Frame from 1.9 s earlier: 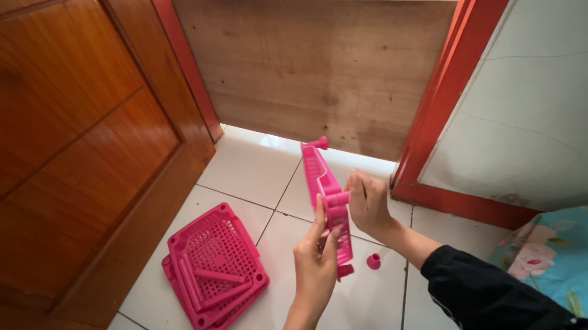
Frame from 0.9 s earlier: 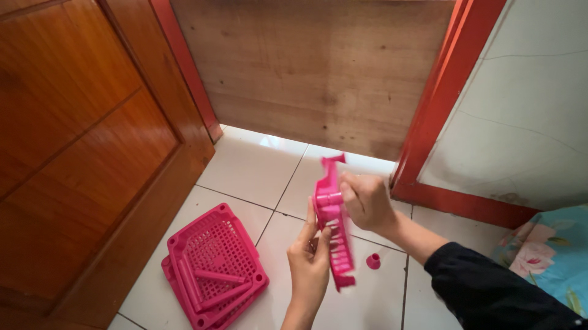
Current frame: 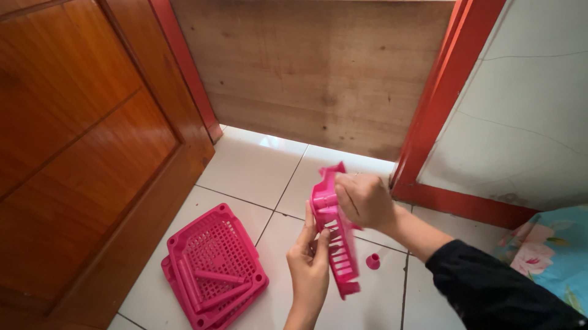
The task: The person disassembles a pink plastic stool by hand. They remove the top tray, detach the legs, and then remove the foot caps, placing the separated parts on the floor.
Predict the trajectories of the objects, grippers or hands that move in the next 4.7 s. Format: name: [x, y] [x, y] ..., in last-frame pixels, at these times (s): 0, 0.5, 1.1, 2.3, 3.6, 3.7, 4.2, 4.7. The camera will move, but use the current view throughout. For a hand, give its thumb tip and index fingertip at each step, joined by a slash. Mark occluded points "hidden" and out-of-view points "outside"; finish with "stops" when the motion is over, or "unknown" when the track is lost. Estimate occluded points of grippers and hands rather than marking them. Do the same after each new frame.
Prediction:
pink perforated plastic tray: [334, 229] [285, 197] [321, 226] [330, 215] [312, 224] [311, 224] [326, 217] [339, 209]
pink plastic foot cap: [342, 195] [340, 194] [338, 192] [388, 262] hidden hidden [390, 262] [390, 262]
pink plastic foot cap: [339, 168] [274, 141] [312, 168] [326, 160] [297, 162] [294, 165] [343, 186] [345, 193]
pink plastic foot cap: hidden hidden hidden hidden hidden hidden [320, 154] [348, 143]
left hand: [328, 231]/[309, 201] [323, 225]/[314, 194] [323, 228]/[303, 197] [336, 230]/[321, 202] [285, 191]/[272, 180] [282, 190]/[270, 177] [327, 214]/[309, 188] [328, 215]/[319, 189]
right hand: [337, 187]/[344, 191] [332, 174]/[337, 196] [332, 195]/[334, 185] [393, 261]/[387, 252] [321, 232]/[322, 217] [321, 235]/[324, 222] [341, 162]/[335, 179] [355, 181]/[351, 193]

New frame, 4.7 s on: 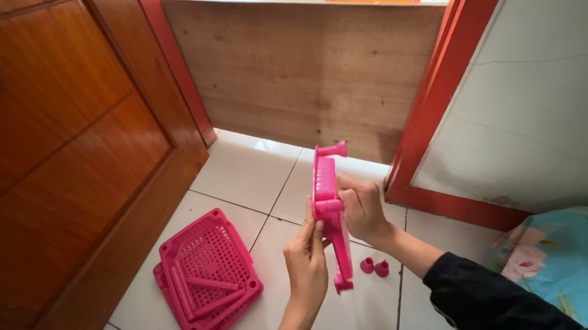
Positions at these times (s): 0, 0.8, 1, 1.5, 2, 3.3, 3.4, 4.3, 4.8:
pink perforated plastic tray: [331, 215] [313, 197] [316, 198] [333, 218] [289, 196] [310, 207] [331, 230] [307, 222] [310, 241]
pink plastic foot cap: [338, 199] [341, 210] [341, 209] [336, 207] [330, 204] [330, 206] [329, 206] [321, 208] [323, 204]
pink plastic foot cap: [340, 148] [328, 149] [330, 149] [346, 154] [307, 142] [312, 153] [338, 166] [313, 163] [312, 178]
left hand: [320, 222]/[310, 195] [317, 225]/[310, 195] [316, 226]/[309, 196] [320, 227]/[311, 201] [305, 224]/[300, 195] [311, 229]/[301, 201] [314, 228]/[303, 205] [302, 229]/[291, 206] [299, 231]/[288, 211]
right hand: [346, 188]/[343, 199] [348, 192]/[343, 212] [347, 194]/[344, 210] [344, 203]/[348, 204] [333, 188]/[324, 207] [334, 181]/[335, 206] [330, 185]/[337, 201] [326, 195]/[327, 199] [322, 211]/[317, 199]

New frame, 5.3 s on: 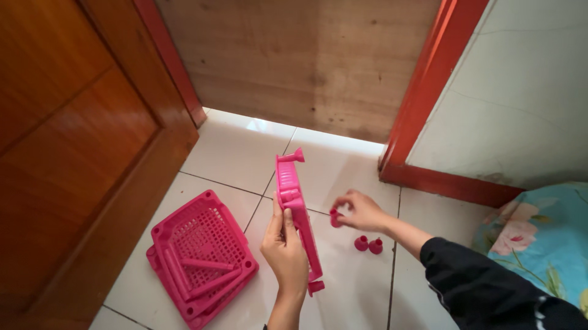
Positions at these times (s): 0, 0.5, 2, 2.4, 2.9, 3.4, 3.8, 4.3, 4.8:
pink perforated plastic tray: [296, 216] [303, 219] [311, 204] [304, 213] [335, 231] [271, 179] [300, 200] [284, 191] [296, 206]
pink plastic foot cap: [336, 218] [349, 255] stops
pink plastic foot cap: [298, 155] [304, 158] [315, 163] [320, 179] [321, 180] [322, 181] [317, 183] stops
left hand: [289, 212]/[278, 192] [295, 216]/[284, 197] [297, 202]/[282, 183] [307, 210]/[289, 186] [314, 211]/[302, 191] [304, 210]/[292, 187] [301, 213]/[288, 191] [302, 215]/[287, 193] [299, 215]/[285, 195]
right hand: [337, 222]/[335, 211] [360, 254]/[350, 257] [313, 162]/[305, 162] [317, 163]/[315, 176] [318, 165]/[325, 171] [315, 162]/[321, 185] [317, 177]/[316, 177] [310, 172]/[312, 190] [306, 191]/[308, 173]

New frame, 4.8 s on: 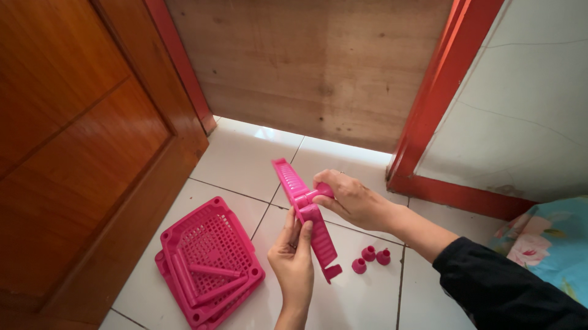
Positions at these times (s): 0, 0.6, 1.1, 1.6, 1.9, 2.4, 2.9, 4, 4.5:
pink perforated plastic tray: [306, 215] [317, 231] [312, 236] [287, 213] [283, 212] [299, 219] [298, 204] [277, 235] [307, 204]
pink plastic foot cap: [323, 192] [322, 197] [344, 186] [344, 247] [347, 251] stops
left hand: [308, 224]/[295, 205] [307, 226]/[294, 207] [306, 227]/[292, 209] [310, 234]/[299, 211] [314, 236]/[305, 215] [333, 274]/[332, 245] [270, 264]/[274, 251] [267, 274]/[267, 263] [290, 265]/[288, 255]
right hand: [316, 201]/[318, 183] [319, 206]/[318, 190] [334, 191]/[343, 180] [353, 247]/[348, 248] [347, 245]/[337, 231] [330, 214]/[325, 199] [341, 216]/[339, 194] [335, 228]/[329, 227] [353, 212]/[352, 210]

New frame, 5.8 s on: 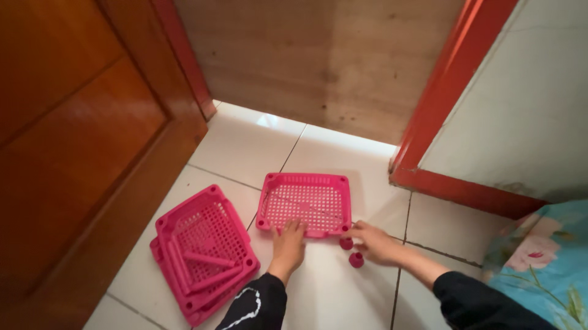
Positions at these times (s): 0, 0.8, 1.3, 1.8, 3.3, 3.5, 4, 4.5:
pink perforated plastic tray: [304, 205] [302, 183] [283, 189] [283, 197] [310, 206] [308, 202] [301, 197] [299, 182]
pink plastic foot cap: [346, 243] [346, 243] [343, 248] [340, 164] [344, 180] [347, 180] [341, 187] [345, 194]
left hand: [301, 242]/[305, 225] [288, 180]/[288, 177] [257, 197]/[257, 191] [286, 235]/[276, 213] [310, 258]/[308, 228] [310, 259]/[310, 226] [321, 243]/[290, 204] [321, 225]/[306, 178]
right hand: [358, 248]/[342, 238] [359, 234]/[352, 227] [345, 248]/[344, 252] [352, 173]/[350, 160] [343, 191]/[340, 183] [343, 191]/[342, 186] [338, 197]/[340, 198] [335, 201]/[334, 189]

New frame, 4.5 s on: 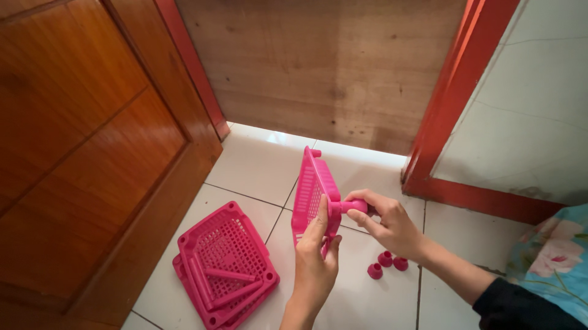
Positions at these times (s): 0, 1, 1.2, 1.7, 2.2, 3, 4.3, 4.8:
pink perforated plastic tray: [314, 197] [314, 205] [321, 203] [336, 212] [323, 198] [327, 202] [329, 205] [320, 205]
pink plastic foot cap: [357, 207] [347, 210] [350, 210] [362, 210] [351, 210] [360, 210] [354, 219] [344, 223]
left hand: [337, 237]/[321, 193] [340, 244]/[319, 203] [342, 242]/[319, 200] [348, 244]/[323, 201] [336, 241]/[319, 202] [347, 245]/[326, 204] [338, 248]/[315, 211] [335, 250]/[308, 212]
right hand: [349, 214]/[346, 203] [345, 198]/[343, 212] [348, 200]/[346, 212] [349, 209]/[357, 203] [348, 198]/[345, 218] [360, 200]/[359, 209] [346, 216]/[352, 213] [345, 207]/[351, 223]

